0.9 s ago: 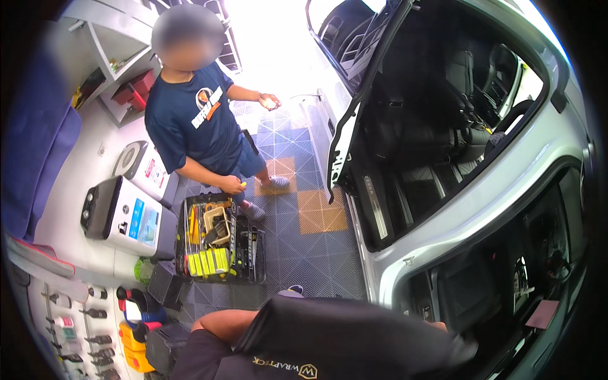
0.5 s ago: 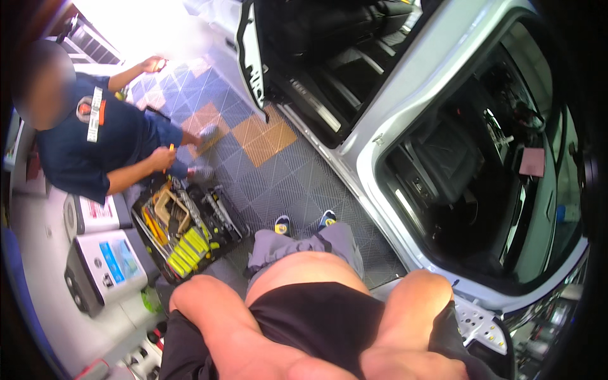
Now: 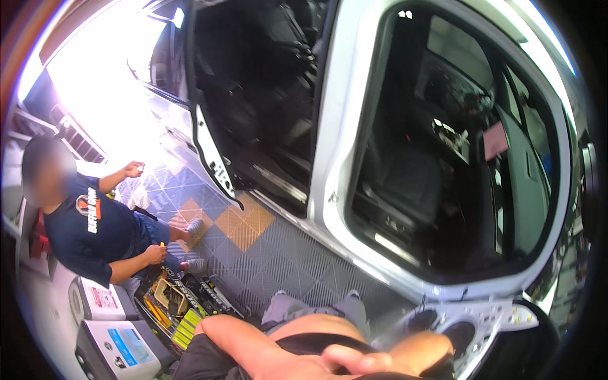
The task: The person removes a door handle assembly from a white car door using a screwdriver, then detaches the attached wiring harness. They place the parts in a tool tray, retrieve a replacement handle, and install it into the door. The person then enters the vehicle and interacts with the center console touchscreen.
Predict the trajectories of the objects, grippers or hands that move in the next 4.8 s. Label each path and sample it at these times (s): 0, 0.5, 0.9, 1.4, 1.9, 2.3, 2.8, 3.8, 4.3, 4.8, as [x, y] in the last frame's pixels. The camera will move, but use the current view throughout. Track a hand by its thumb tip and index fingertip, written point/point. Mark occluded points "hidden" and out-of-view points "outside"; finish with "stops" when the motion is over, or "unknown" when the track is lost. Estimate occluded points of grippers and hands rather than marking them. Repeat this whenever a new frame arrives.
left hand: outside [337, 318]/[329, 323] [305, 327]/[309, 328] [396, 203]/[396, 200] [386, 157]/[377, 156] [384, 157]/[374, 154] [376, 160]/[369, 157] [413, 197]/[409, 188] [444, 206]/[445, 211] [446, 201]/[446, 203]
right hand: outside [406, 287]/[408, 288] [408, 266]/[405, 265] [436, 223]/[445, 214] [512, 172]/[510, 169] [520, 154]/[520, 152] [524, 167]/[524, 168] [523, 169]/[523, 167] [527, 172]/[528, 171] [506, 132]/[502, 127]

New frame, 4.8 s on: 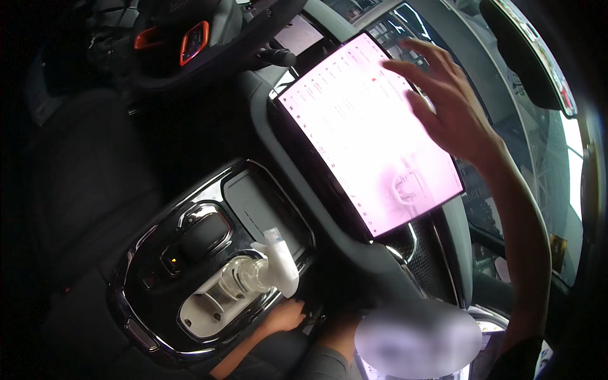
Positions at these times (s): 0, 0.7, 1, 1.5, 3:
right hand: [418, 91]/[396, 70] [382, 70]/[350, 48] [415, 58]/[367, 22] [468, 157]/[442, 124] outside

